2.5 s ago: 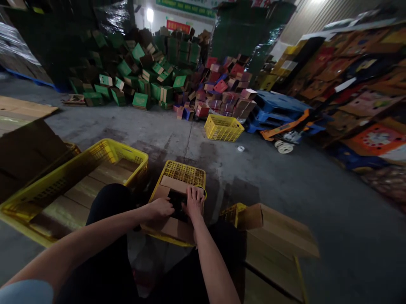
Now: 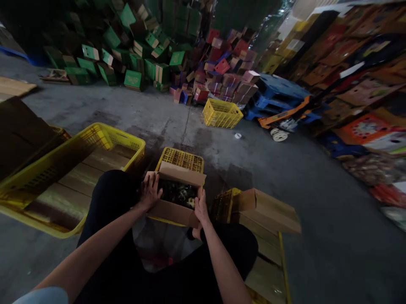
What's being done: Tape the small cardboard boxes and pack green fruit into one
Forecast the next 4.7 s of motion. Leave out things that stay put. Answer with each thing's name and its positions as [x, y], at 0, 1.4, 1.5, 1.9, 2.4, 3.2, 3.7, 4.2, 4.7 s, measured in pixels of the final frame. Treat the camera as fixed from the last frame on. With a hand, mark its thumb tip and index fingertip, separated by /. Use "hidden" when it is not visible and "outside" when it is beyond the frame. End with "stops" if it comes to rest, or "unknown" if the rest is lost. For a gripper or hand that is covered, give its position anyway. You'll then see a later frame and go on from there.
small brown cardboard box: [176, 196] [178, 182] [178, 181] [176, 187] [181, 188] stops
left hand: [160, 188]/[158, 175] [171, 175]/[171, 180] [172, 174]/[170, 180] [174, 180]/[174, 181] [178, 190]/[176, 185] [170, 181]/[174, 180] [180, 190]/[181, 187] [180, 186]/[180, 184] [178, 189]/[178, 186]

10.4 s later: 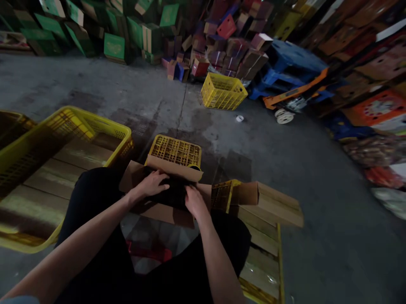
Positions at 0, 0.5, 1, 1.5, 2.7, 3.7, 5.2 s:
green fruit in clear wrapper: hidden hidden hidden [189, 184] [184, 175] [183, 175] [178, 177]
right hand: [188, 195]/[183, 184] [187, 193]/[183, 184] [187, 191]/[183, 188] [203, 182]/[203, 183] [194, 177]/[192, 176] [192, 178]/[191, 175] [190, 180]/[188, 177]

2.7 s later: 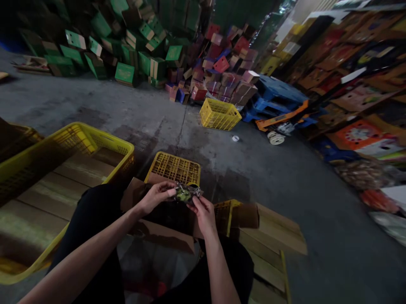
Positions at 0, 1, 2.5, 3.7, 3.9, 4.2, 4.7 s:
left hand: [174, 188]/[175, 188] [173, 187]/[172, 189] [171, 184]/[175, 190] [175, 193]/[174, 189] [175, 193]/[170, 192] [173, 189]/[171, 189] [177, 201]/[177, 190]

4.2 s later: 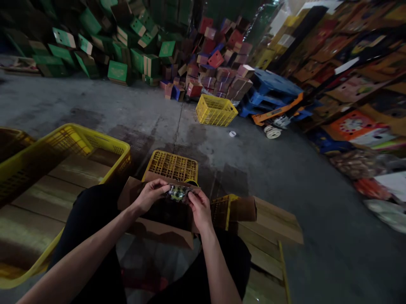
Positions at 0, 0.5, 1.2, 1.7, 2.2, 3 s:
left hand: [169, 186]/[168, 186] [174, 197]/[174, 187] [172, 190]/[171, 191] [172, 190]/[174, 185] [169, 184]/[167, 191] [164, 178]/[171, 187]
right hand: [190, 193]/[191, 192] [198, 189]/[187, 188] [185, 196]/[186, 185] [188, 194]/[186, 189] stops

